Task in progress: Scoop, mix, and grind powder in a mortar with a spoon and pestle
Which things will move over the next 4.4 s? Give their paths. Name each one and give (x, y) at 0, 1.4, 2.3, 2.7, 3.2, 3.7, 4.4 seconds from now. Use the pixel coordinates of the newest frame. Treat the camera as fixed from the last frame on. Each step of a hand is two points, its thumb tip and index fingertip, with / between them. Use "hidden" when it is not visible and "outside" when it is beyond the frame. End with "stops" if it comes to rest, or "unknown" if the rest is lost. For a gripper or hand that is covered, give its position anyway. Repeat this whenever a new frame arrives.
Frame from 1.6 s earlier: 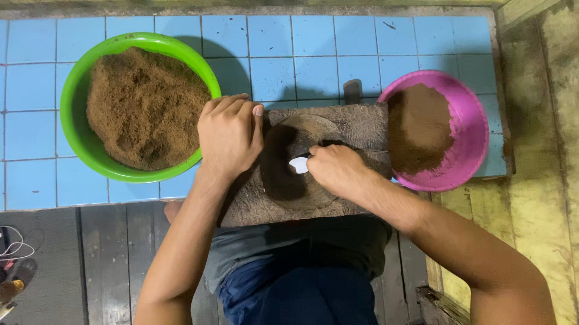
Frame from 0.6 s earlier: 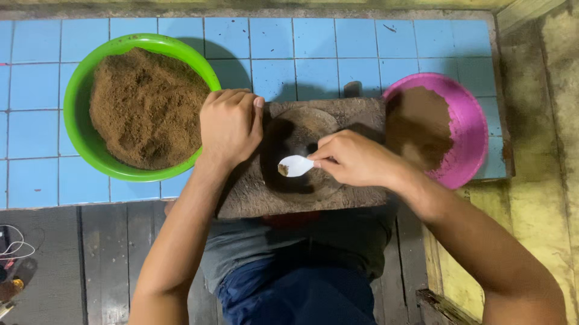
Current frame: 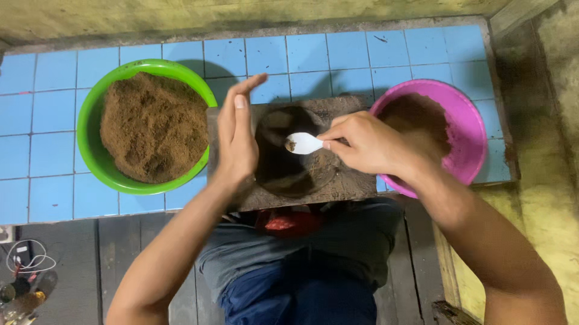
white plastic spoon: (312, 144) (476, 136) (281, 186) (279, 179) (287, 164) (297, 164) (298, 177)
wooden block mortar: (292, 152) (292, 152) (296, 174) stops
left hand: (237, 97)/(260, 77) (285, 80)/(289, 71) (256, 122)/(256, 121) stops
right hand: (325, 144)/(318, 149) (492, 148)/(486, 135) (296, 192)/(295, 196) (294, 184)/(293, 186) (299, 163)/(301, 167) (309, 165)/(315, 169) (318, 178)/(320, 181)

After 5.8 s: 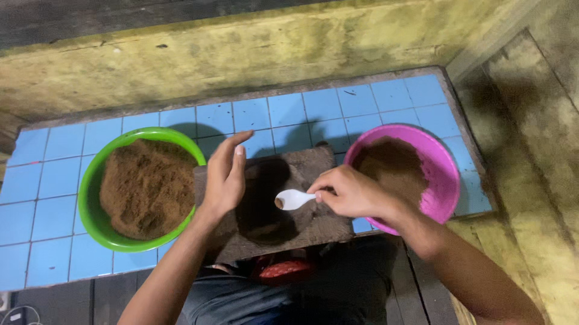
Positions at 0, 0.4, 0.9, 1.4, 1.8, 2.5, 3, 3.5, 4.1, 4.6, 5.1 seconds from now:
white plastic spoon: (301, 198) (414, 174) (437, 175) (404, 160) (347, 164) (198, 183) (119, 189) (147, 206) (175, 201) stops
left hand: (238, 148)/(250, 133) (376, 142)/(388, 161) (393, 136)/(377, 147) (333, 156)/(330, 153) (276, 158)/(281, 171) (123, 200)/(131, 193) (131, 184)/(147, 192) (140, 224)/(134, 212) (164, 213)/(161, 204) (172, 213)/(167, 208) (169, 213)/(167, 211)
right hand: (316, 194)/(310, 200) (437, 184)/(422, 180) (454, 187)/(442, 179) (420, 170)/(413, 165) (366, 171)/(358, 166) (215, 182)/(206, 181) (143, 195)/(145, 180) (187, 148)/(191, 130) stops

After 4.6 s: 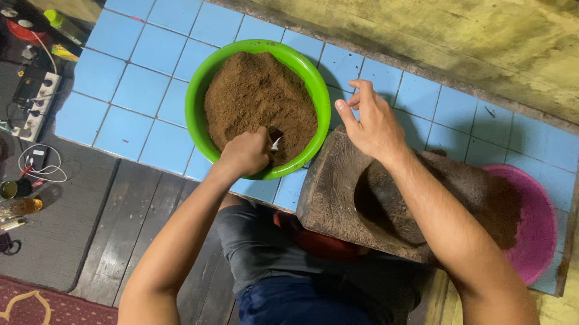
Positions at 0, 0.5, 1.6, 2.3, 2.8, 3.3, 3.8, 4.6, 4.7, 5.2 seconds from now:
white plastic spoon: (275, 144) (272, 145) (272, 145) (269, 142) (268, 144) (269, 145) (270, 145) (270, 140) (275, 140) (370, 171)
left hand: (268, 153)/(262, 144) (265, 151)/(261, 147) (267, 149)/(261, 147) (263, 145)/(257, 145) (263, 148)/(259, 147) (264, 148)/(259, 148) (264, 148)/(260, 148) (262, 144)/(260, 143) (266, 146)/(263, 144) (351, 178)/(350, 169)
right hand: (341, 103)/(353, 85) (341, 103)/(353, 86) (341, 102)/(352, 86) (342, 103)/(351, 88) (341, 102)/(352, 87) (341, 102)/(352, 87) (342, 102)/(352, 88) (358, 111)/(335, 103) (366, 115)/(340, 106) (422, 159)/(391, 150)

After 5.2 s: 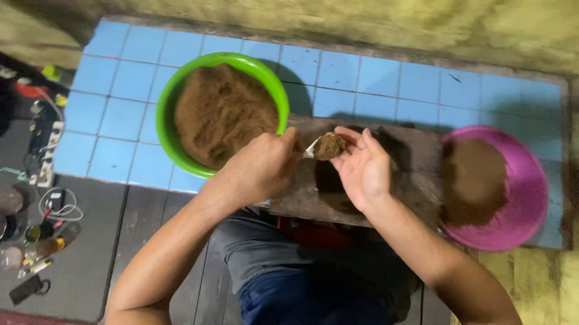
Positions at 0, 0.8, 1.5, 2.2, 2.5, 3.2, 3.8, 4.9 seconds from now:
white plastic spoon: (312, 149) (361, 158) (210, 134) (240, 152) (241, 153) (209, 137) (236, 123) (346, 156)
left hand: (295, 158)/(295, 151) (336, 168)/(345, 164) (186, 154)/(190, 155) (231, 160)/(230, 160) (236, 159)/(237, 161) (198, 142)/(206, 144) (221, 127)/(228, 138) (320, 166)/(325, 164)
right hand: (367, 131)/(339, 129) (473, 143)/(425, 125) (335, 72)/(303, 74) (307, 73)/(282, 79) (306, 73)/(281, 79) (272, 89)/(257, 94) (284, 97)/(248, 106) (371, 160)/(379, 164)

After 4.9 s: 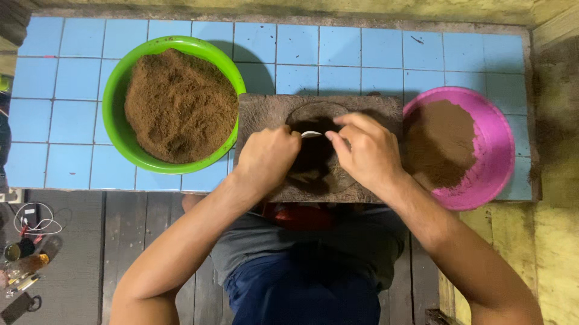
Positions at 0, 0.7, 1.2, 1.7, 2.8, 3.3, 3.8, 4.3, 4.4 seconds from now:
white plastic spoon: (308, 134) (320, 143) (315, 144) (317, 141) (312, 146) (287, 152) (169, 115) (190, 119) (183, 113)
left hand: (282, 147)/(288, 144) (313, 140)/(300, 101) (258, 121)/(263, 107) (262, 126)/(266, 108) (303, 155)/(299, 148) (265, 161)/(270, 154) (151, 124)/(141, 128) (175, 139)/(179, 133) (169, 139)/(172, 129)
right hand: (329, 135)/(338, 138) (323, 150)/(321, 138) (318, 148)/(320, 149) (323, 144)/(320, 147) (319, 150)/(323, 146) (323, 138)/(310, 115) (232, 107)/(220, 102) (203, 107)/(194, 101) (204, 105)/(196, 100)

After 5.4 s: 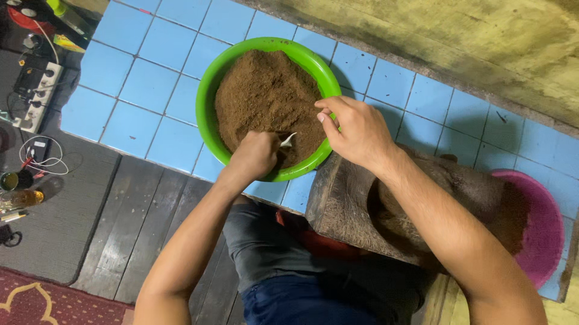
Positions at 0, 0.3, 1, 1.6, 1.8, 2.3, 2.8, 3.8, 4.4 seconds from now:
white plastic spoon: (287, 141) (281, 137) (279, 135) (272, 130) (269, 126) (355, 143) (404, 189) (391, 190) (391, 190)
left hand: (274, 151)/(276, 152) (266, 150)/(268, 152) (268, 141)/(275, 142) (257, 139)/(268, 138) (253, 137)/(261, 134) (336, 157)/(344, 153) (377, 203)/(390, 193) outside/(489, 321) (399, 276)/(401, 247)
right hand: (324, 115)/(318, 107) (326, 115)/(321, 106) (331, 105)/(320, 98) (343, 80)/(324, 78) (334, 86)/(304, 91) (400, 107)/(351, 109) (550, 196)/(484, 166) (550, 245)/(520, 232) (437, 254)/(446, 244)

